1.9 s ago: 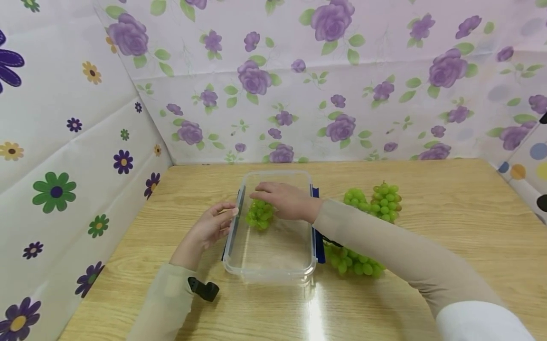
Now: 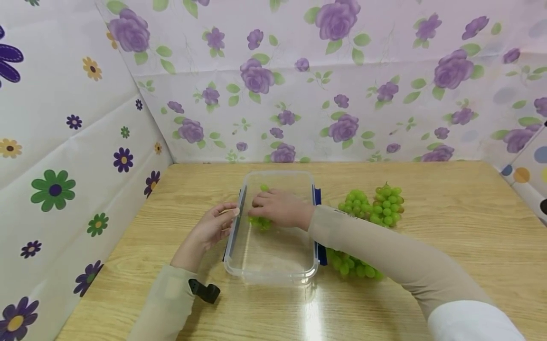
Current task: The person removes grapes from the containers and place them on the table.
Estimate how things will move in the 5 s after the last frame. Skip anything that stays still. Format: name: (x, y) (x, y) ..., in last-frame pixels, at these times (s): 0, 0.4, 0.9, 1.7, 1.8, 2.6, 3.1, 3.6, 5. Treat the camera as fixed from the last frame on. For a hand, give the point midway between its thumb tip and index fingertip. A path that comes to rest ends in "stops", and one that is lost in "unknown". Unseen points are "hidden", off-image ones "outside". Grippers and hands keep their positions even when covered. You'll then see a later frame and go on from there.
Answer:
bunch of green grapes: (262, 210) (263, 211) (263, 211) (268, 214) (269, 214) (268, 215) (265, 217) (267, 217) (273, 215)
right hand: (255, 216) (256, 215) (257, 219) (262, 221) (263, 221) (264, 217) (260, 216) (261, 213) (269, 207)

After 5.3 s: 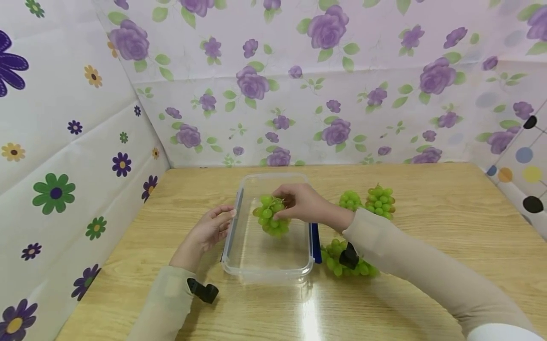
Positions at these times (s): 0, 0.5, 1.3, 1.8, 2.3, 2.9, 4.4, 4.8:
bunch of green grapes: (273, 215) (279, 216) (297, 216) (305, 212) (316, 206) (336, 210) (387, 230) (399, 234)
right hand: (268, 208) (276, 209) (293, 207) (305, 203) (317, 197) (335, 200) (387, 221) (399, 225)

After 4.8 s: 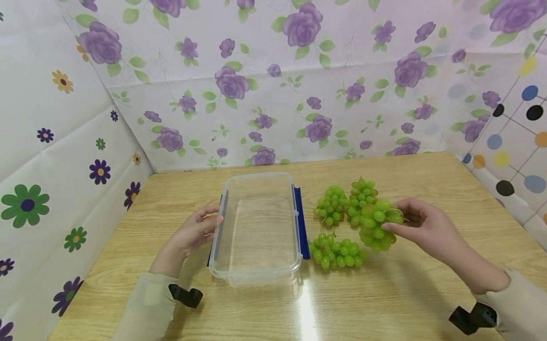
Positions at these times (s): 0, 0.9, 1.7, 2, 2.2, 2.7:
bunch of green grapes: (379, 225) (397, 240) (408, 243) (402, 246) (395, 246) (388, 245)
right hand: (379, 216) (393, 230) (400, 234) (392, 234) (385, 232) (372, 229)

